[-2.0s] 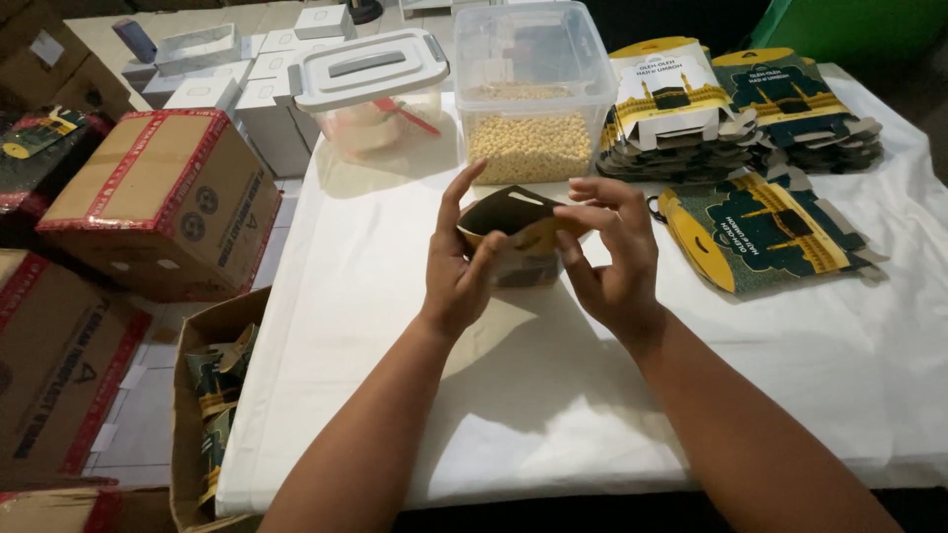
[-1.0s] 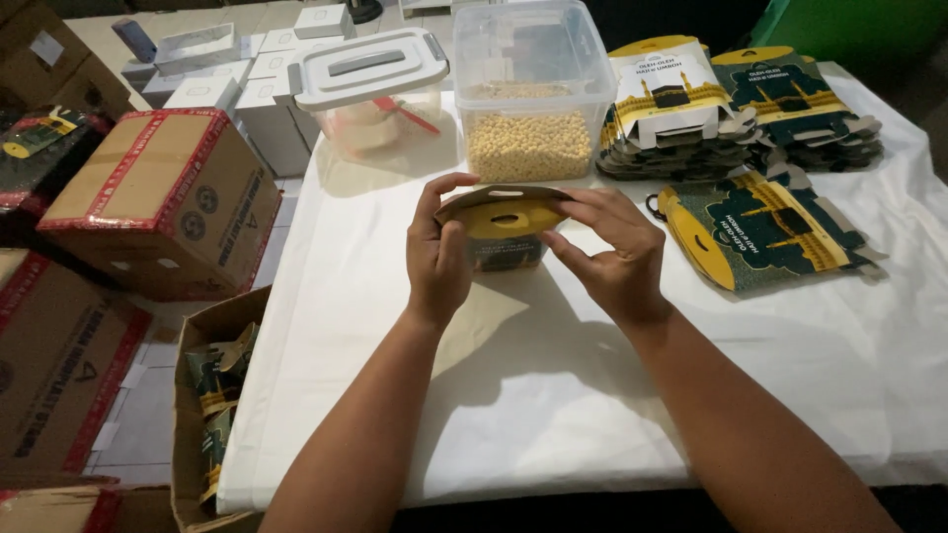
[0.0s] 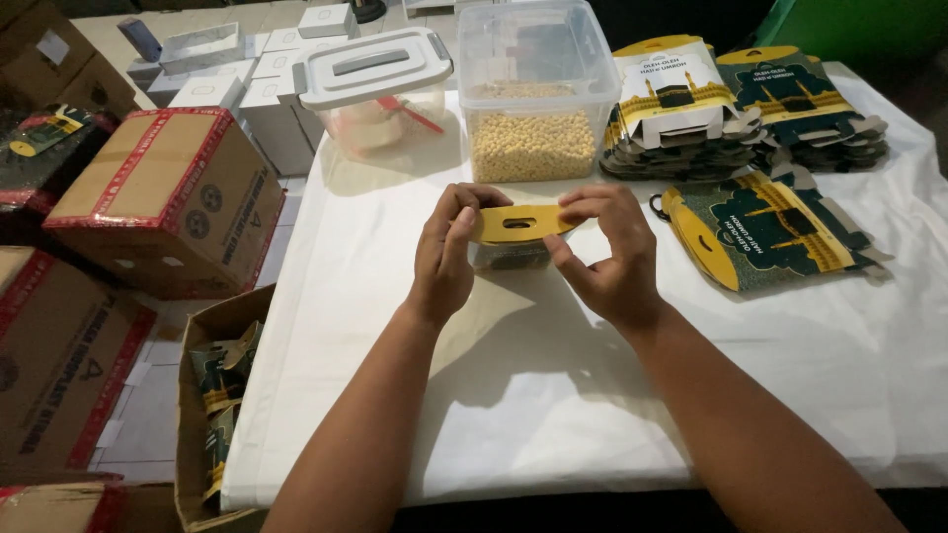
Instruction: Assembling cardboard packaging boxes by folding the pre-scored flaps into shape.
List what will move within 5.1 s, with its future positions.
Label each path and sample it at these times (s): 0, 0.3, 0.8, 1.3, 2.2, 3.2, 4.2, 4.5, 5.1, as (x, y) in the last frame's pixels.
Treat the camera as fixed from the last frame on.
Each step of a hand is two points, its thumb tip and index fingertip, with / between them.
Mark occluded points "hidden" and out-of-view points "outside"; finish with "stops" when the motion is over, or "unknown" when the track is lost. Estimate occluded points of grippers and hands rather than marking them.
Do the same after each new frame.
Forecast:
green and yellow packaging box: (515, 234) (513, 233) (511, 235) (525, 237) (127, 341) (218, 364) stops
green and yellow packaging box: (764, 230) (764, 230) (764, 230) (764, 230) (764, 230) (764, 230) (786, 138) (521, 232) (518, 199)
left hand: (461, 207)/(478, 221) (473, 213)/(486, 192) (470, 217)/(480, 215) (504, 225)/(496, 196) (99, 346)/(162, 357) (527, 239)/(521, 230) (514, 230)/(521, 231) (460, 209)/(495, 221) (500, 222)/(479, 187)
right hand: (545, 237)/(565, 224) (500, 266)/(514, 209) (535, 253)/(526, 238) (574, 224)/(556, 202) (508, 309)/(495, 273) (584, 238)/(583, 218) (824, 136)/(836, 129) (552, 229)/(564, 227) (564, 220)/(557, 171)

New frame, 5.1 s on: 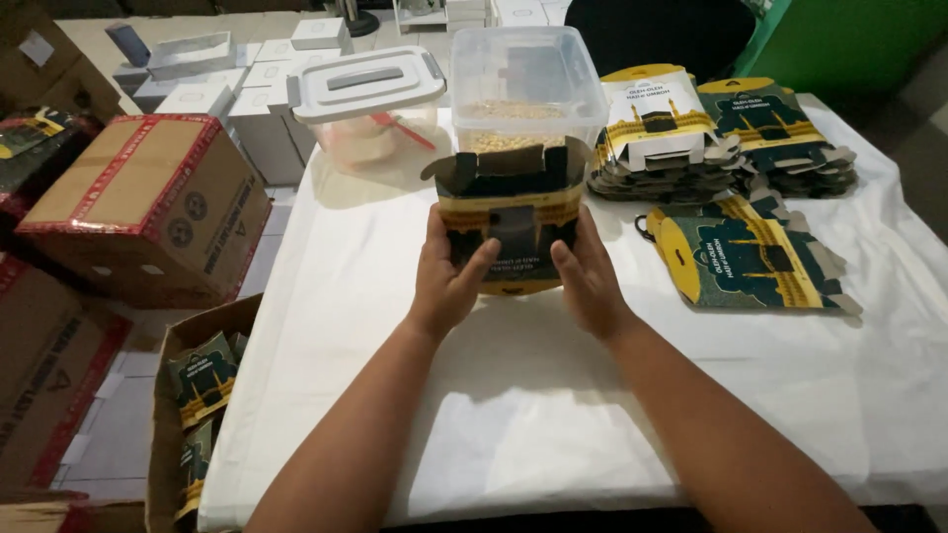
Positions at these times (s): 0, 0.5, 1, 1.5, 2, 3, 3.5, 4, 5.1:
green and yellow packaging box: (511, 219) (529, 227) (522, 227) (525, 247) (518, 248) (518, 241) (520, 240) (519, 237) (542, 224)
left hand: (494, 241)/(473, 207) (554, 321)/(489, 187) (547, 291)/(474, 193) (504, 269)/(509, 243) (496, 256)/(498, 242) (533, 288)/(537, 252) (508, 272)/(516, 255) (510, 273)/(518, 269) (540, 281)/(534, 240)
right hand: (556, 241)/(549, 194) (542, 274)/(545, 195) (542, 254)/(544, 216) (545, 268)/(541, 226) (548, 250)/(539, 233) (530, 288)/(548, 228) (526, 270)/(527, 261) (530, 272)/(533, 264) (546, 283)/(544, 253)

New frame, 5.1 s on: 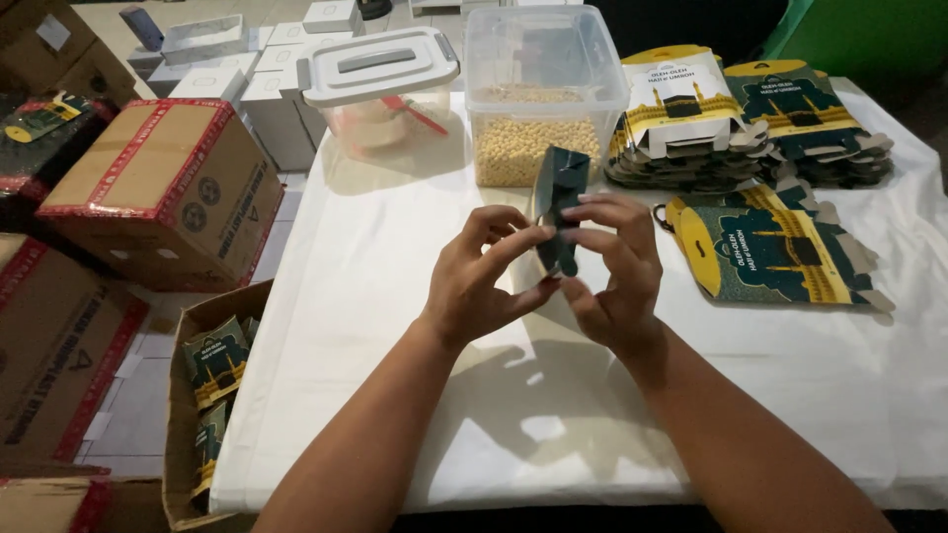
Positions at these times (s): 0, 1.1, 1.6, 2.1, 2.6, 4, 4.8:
green and yellow packaging box: (558, 212) (529, 202) (543, 219) (554, 223) (554, 222) (526, 226) (522, 226)
left hand: (555, 271)/(549, 228) (540, 263)/(528, 244) (523, 242)/(506, 206) (532, 246)/(541, 219) (550, 252)/(537, 227) (531, 252)/(533, 229) (535, 257)/(530, 245)
right hand: (561, 274)/(560, 242) (548, 256)/(532, 240) (570, 282)/(596, 225) (535, 245)/(556, 229) (553, 235)/(564, 237) (546, 249)/(536, 219) (540, 246)/(536, 226)

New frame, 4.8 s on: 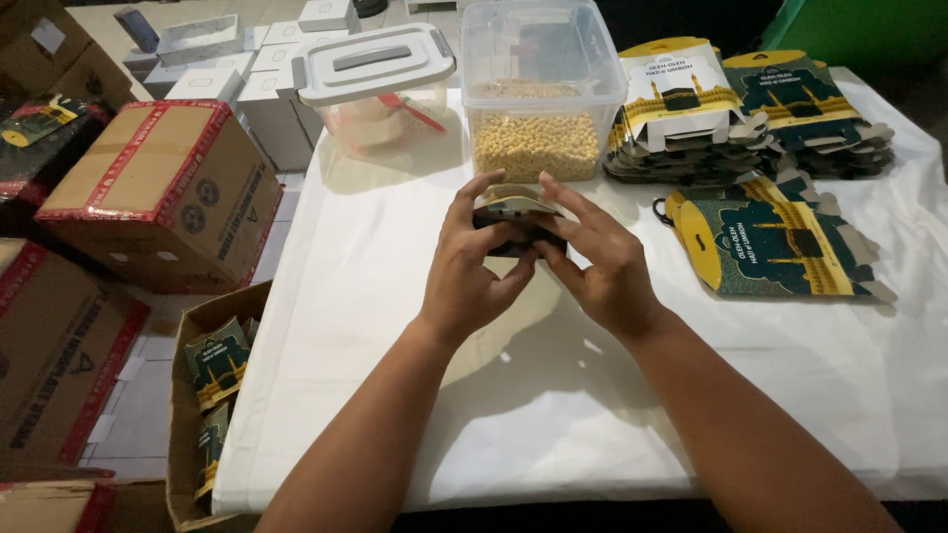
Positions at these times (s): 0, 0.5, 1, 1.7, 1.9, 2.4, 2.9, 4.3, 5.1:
green and yellow packaging box: (520, 222) (518, 208) (519, 212) (548, 242) (548, 237) (550, 234) (551, 233) (535, 241) (524, 163)
left hand: (534, 252)/(528, 241) (511, 230)/(494, 201) (498, 228)/(448, 174) (565, 295)/(541, 241) (559, 287)/(544, 240) (556, 281)/(538, 239) (561, 280)/(532, 238) (543, 278)/(509, 219) (461, 190)/(438, 170)
right hand: (539, 242)/(534, 221) (550, 232)/(565, 198) (545, 246)/(573, 207) (610, 297)/(564, 210) (601, 282)/(564, 202) (550, 244)/(575, 196) (562, 236)/(574, 195) (530, 273)/(565, 214) (566, 222)/(618, 157)

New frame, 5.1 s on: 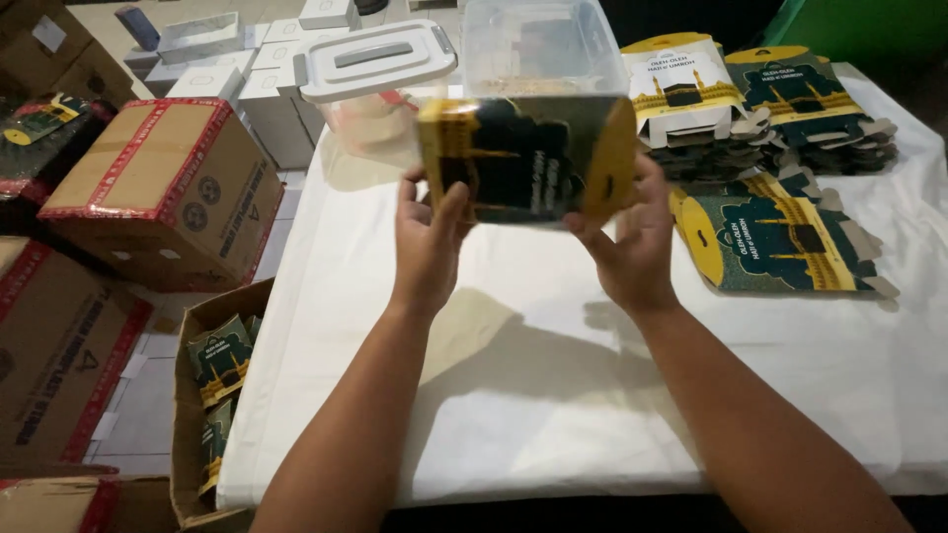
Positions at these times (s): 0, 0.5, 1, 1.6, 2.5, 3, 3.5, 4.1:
green and yellow packaging box: (526, 160) (535, 212) (513, 207) (500, 209) (532, 234) (517, 224) (516, 224) (522, 240)
left hand: (462, 188)/(439, 168) (556, 266)/(475, 154) (542, 245)/(453, 158) (514, 248)/(446, 163) (531, 273)/(506, 178) (483, 227)/(471, 164) (478, 215)/(474, 178) (492, 229)/(478, 221)
right hand: (567, 219)/(620, 154) (548, 239)/(575, 159) (562, 233)/(593, 165) (542, 236)/(557, 236) (595, 228)/(568, 215) (548, 235)/(543, 213) (551, 232)/(564, 205) (560, 235)/(564, 237)

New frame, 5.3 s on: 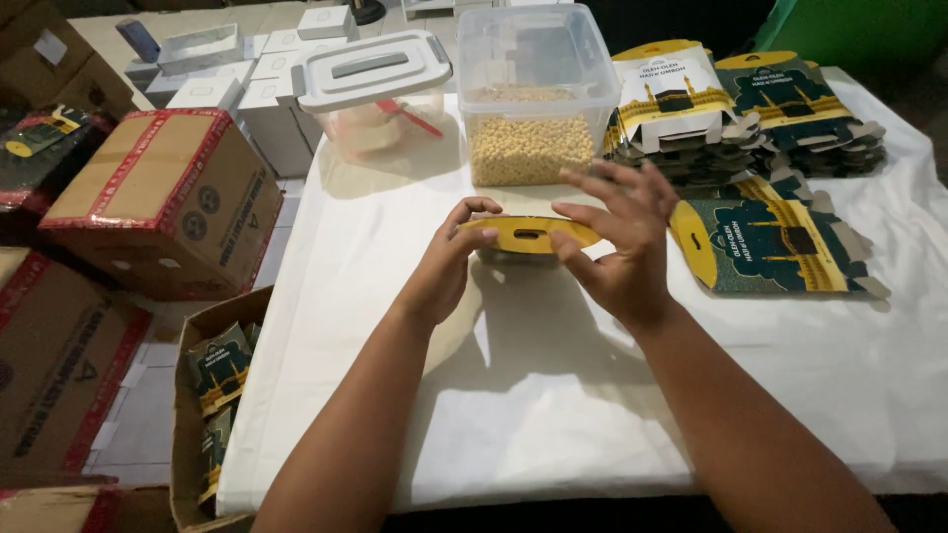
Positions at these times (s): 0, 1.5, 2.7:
green and yellow packaging box: (770, 246) hidden (760, 166)
left hand: (498, 232)/(499, 209) (196, 274)/(201, 259) (515, 239)/(519, 228)
right hand: (549, 235)/(551, 215) (519, 299)/(508, 258) (801, 156)/(819, 141)

